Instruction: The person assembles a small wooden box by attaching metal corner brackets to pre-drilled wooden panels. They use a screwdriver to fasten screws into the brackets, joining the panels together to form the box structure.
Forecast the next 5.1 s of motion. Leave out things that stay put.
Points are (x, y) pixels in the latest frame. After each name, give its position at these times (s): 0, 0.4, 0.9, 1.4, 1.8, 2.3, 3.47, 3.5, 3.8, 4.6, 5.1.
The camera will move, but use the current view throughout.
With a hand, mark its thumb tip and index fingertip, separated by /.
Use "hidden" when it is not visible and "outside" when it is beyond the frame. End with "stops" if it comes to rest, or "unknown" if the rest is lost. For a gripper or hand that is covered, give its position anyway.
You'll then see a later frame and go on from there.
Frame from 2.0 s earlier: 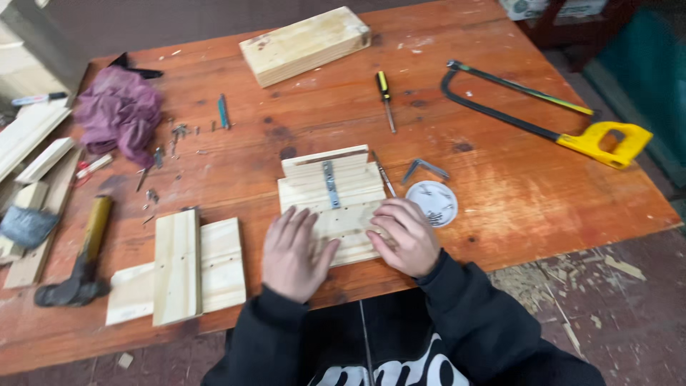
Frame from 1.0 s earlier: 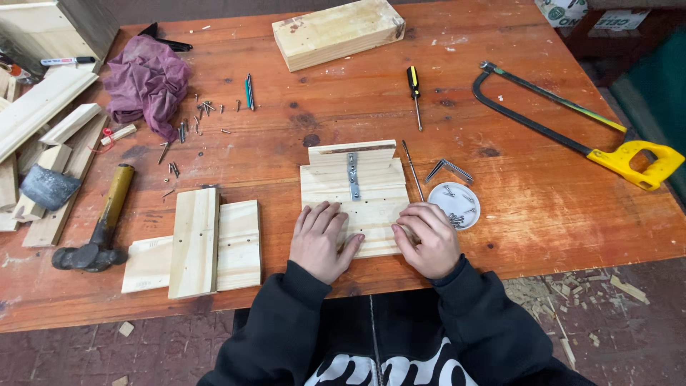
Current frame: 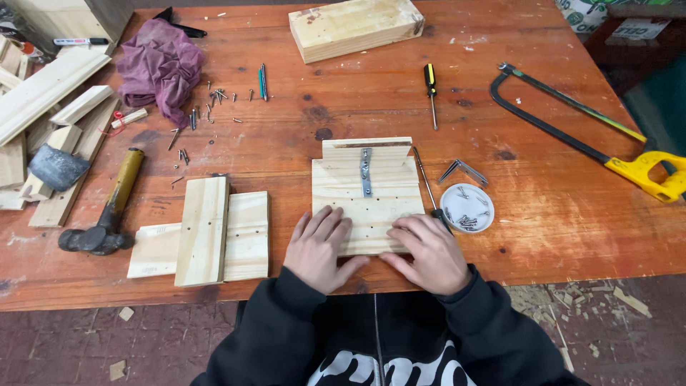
wooden base assembly with upright panel: (367, 196) (364, 167) (361, 143) (363, 132) stops
small pre-drilled wooden panel: (202, 231) (202, 231) (202, 231) (202, 231) (202, 231) (199, 227) (358, 219) (360, 219) (366, 227) (380, 235) (385, 235)
left hand: (368, 259)/(350, 222) (348, 223)/(342, 202) (350, 215)/(344, 196) (346, 222)/(333, 196) (227, 256)/(193, 230) (218, 271)/(180, 247) (334, 264)/(328, 225) (337, 264)/(331, 226) (360, 271)/(345, 235) (378, 269)/(373, 233) (397, 207)/(393, 187)
right hand: (385, 249)/(390, 234) (386, 220)/(386, 211) (362, 220)/(373, 199) (354, 226)/(364, 199) (297, 244)/(296, 214) (222, 218)/(225, 188) (378, 229)/(389, 195) (381, 230)/(392, 197) (389, 223)/(394, 200) (398, 235)/(393, 229) (473, 193)/(473, 186)

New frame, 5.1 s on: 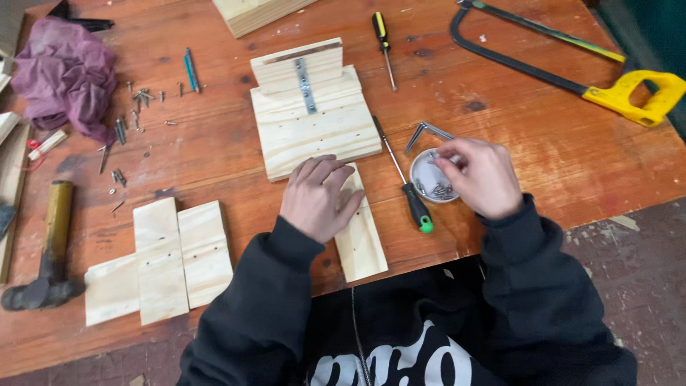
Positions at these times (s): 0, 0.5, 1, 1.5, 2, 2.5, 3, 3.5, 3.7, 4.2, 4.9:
metal corner bracket: (426, 128) (425, 127) (412, 132) (366, 211) (363, 215) (364, 200) (361, 210) stops
left hand: (359, 195)/(351, 173) (347, 192)/(340, 186) (337, 187)/(333, 180) (335, 222)/(335, 206) (327, 223)/(331, 211) (340, 235)/(342, 199) (348, 235)/(340, 195) (351, 231)/(342, 199) stops
right hand: (441, 162)/(439, 154) (442, 135)/(442, 129) (425, 122)/(420, 116) (370, 189)/(360, 188) (369, 221)/(365, 209) (374, 204)/(371, 195) (372, 213)/(366, 204) (372, 211)/(368, 202) (371, 211)/(367, 200) (400, 165)/(398, 153) (421, 190)/(414, 180)

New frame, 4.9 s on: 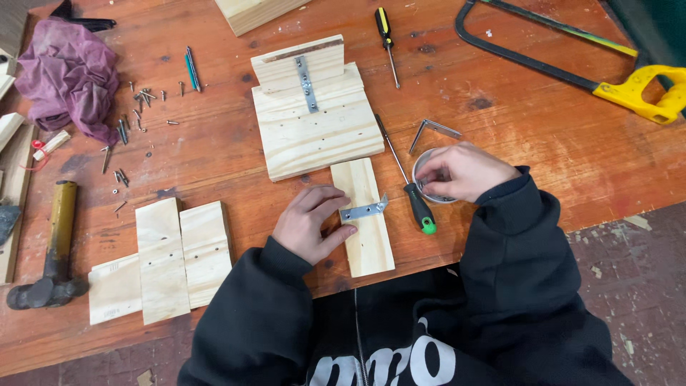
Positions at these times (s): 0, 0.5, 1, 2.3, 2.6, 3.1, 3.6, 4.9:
left hand: (355, 227)/(348, 203) (355, 229)/(346, 205) (355, 228)/(347, 204) (354, 232)/(350, 220) stops
right hand: (425, 190)/(418, 180) (422, 183)/(418, 179) (429, 180)/(421, 179) (368, 208)/(357, 202) (369, 208)/(355, 200) stops

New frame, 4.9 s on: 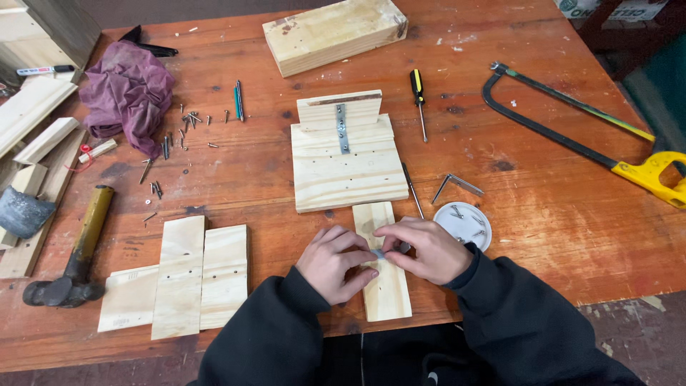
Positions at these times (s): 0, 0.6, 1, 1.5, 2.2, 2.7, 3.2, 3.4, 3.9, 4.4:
small pre-drilled wooden panel: (383, 261) (383, 263) (381, 262) (376, 255) (327, 219) (326, 208) (327, 207) (324, 206) (328, 203) (331, 202)
metal corner bracket: (381, 253) (389, 254) (393, 253) (395, 254) (349, 229) stops
long screwdriver with black and green handle: (418, 206) (418, 206) (418, 206) (418, 206) (427, 233) (431, 227) (438, 227) (439, 231) (440, 272) (427, 271)
small silver screw: hidden (390, 254) (389, 253) (388, 252) (339, 227) stops
left hand: (374, 271)/(372, 262) (365, 254)/(363, 246) (377, 255)/(355, 240) (374, 247)/(357, 224) (322, 222)/(311, 197) (321, 221)/(309, 197) (323, 224)/(311, 199) (319, 220)/(306, 195) (324, 221)/(313, 197) (325, 221)/(316, 201)
right hand: (386, 253)/(376, 237) (392, 259)/(387, 225) (396, 280)/(386, 240) (391, 276)/(392, 245) (426, 253)/(439, 232) (433, 247)/(441, 231) (445, 245)/(449, 231) (454, 248)/(453, 231) (464, 284)/(456, 266) (449, 280)/(440, 264)

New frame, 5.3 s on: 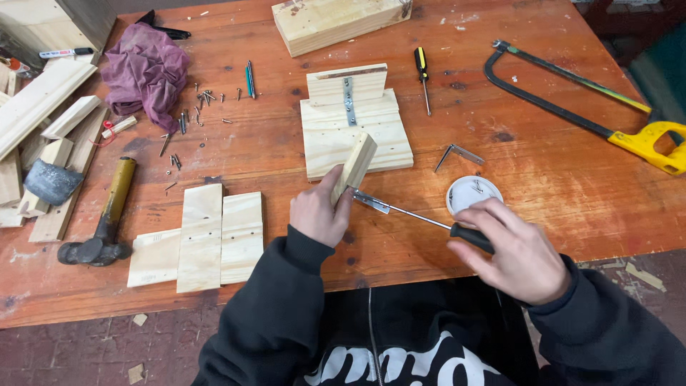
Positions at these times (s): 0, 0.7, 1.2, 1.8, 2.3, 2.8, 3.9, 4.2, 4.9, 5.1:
small pre-drilled wooden panel: (352, 175) (346, 175) (350, 177) (347, 176) (347, 176) (348, 177) (357, 182) (354, 182) (336, 181) (342, 182)
metal corner bracket: (368, 200) (364, 198) (366, 200) (365, 199) (366, 196) (365, 192) (373, 197) (372, 197) (357, 179) (360, 180)
long screwdriver with black and green handle: (437, 223) (432, 225) (436, 225) (435, 223) (433, 230) (434, 231) (438, 237) (434, 236) (474, 211) (455, 202)
small silver screw: (358, 195) (353, 193) (357, 194) (353, 193) (355, 191) (356, 191) hidden hidden (349, 181) (352, 182)
left hand: (350, 193)/(342, 169) (341, 189)/(333, 167) (348, 194)/(341, 170) (341, 192)/(334, 167) (342, 203)/(336, 169) (343, 209)/(338, 171) (349, 212)/(349, 175) (345, 213)/(346, 176) (330, 197)/(324, 165) (333, 193)/(327, 166)
right hand: (454, 240)/(452, 219) (452, 240)/(447, 230) (458, 240)/(456, 227) (453, 236)/(450, 230) (452, 244)/(446, 232) (446, 245)/(438, 230) (448, 255)/(445, 227) (455, 254)/(442, 243) (490, 237)/(484, 219) (461, 223)/(463, 208)

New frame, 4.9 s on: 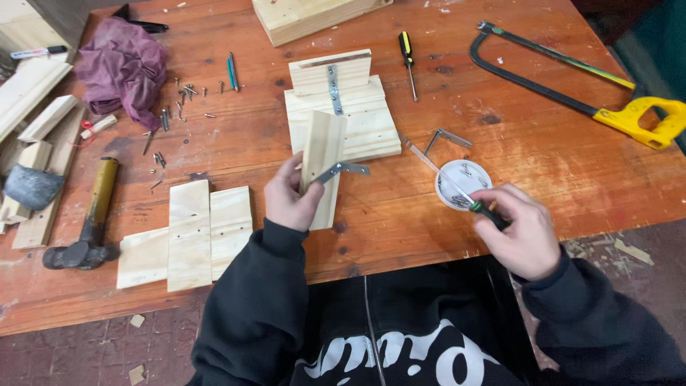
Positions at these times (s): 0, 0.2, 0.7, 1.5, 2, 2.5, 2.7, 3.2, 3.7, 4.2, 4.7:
small pre-drilled wooden panel: (323, 169) (329, 170) (348, 185) (357, 195) (357, 196) (357, 196) (352, 193) (341, 187) stops
metal corner bracket: (343, 167) (347, 168) (361, 191) (365, 202) (367, 203) (367, 204) (365, 199) (355, 189) stops
long screwdriver with black and green handle: (461, 193) (443, 185) (418, 182) stops
small silver screw: (336, 169) (339, 170) (353, 189) (361, 199) (362, 200) (362, 201) (359, 197) (350, 188) stops
left hand: (317, 187)/(309, 154) (321, 182)/(313, 155) (335, 179)/(335, 160) (355, 201)/(349, 168) (356, 204)/(349, 170) (355, 204)/(349, 175) (352, 200)/(345, 172) (341, 194)/(333, 171) stops
right hand: (478, 217)/(471, 200) (449, 205)/(451, 191) (418, 198)/(424, 187) (373, 214)/(368, 205) (375, 214)/(372, 205) (375, 217)/(372, 205) (380, 216)/(376, 199) (457, 195)/(453, 190) (445, 192)/(442, 188) (448, 192)/(446, 189) (435, 183)/(429, 179)

